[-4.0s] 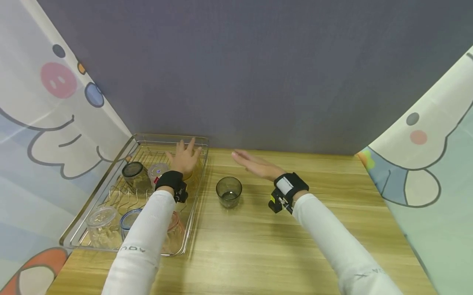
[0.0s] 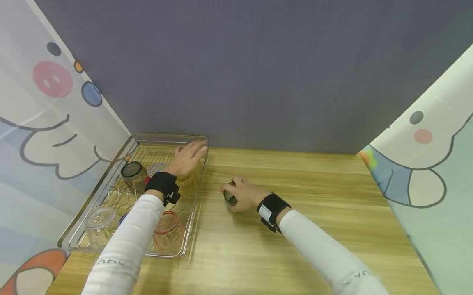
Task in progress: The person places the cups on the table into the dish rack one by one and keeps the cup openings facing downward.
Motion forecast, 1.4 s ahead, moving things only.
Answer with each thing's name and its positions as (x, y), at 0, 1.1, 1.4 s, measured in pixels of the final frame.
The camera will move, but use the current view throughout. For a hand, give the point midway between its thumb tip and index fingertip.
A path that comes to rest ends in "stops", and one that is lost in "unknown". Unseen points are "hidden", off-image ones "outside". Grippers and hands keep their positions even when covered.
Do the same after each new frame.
smoky gray glass cup: (231, 196) (238, 178) (241, 173)
left hand: (203, 144) (199, 131) (208, 131)
right hand: (223, 203) (233, 175) (239, 169)

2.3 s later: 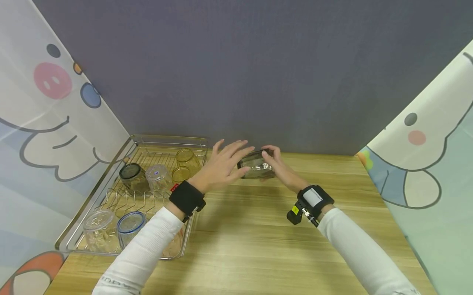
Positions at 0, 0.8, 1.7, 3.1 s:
smoky gray glass cup: (256, 165) (262, 165) (254, 166) (226, 162)
left hand: (251, 158) (263, 166) (242, 153) (215, 149)
right hand: (263, 150) (269, 150) (261, 153) (299, 144)

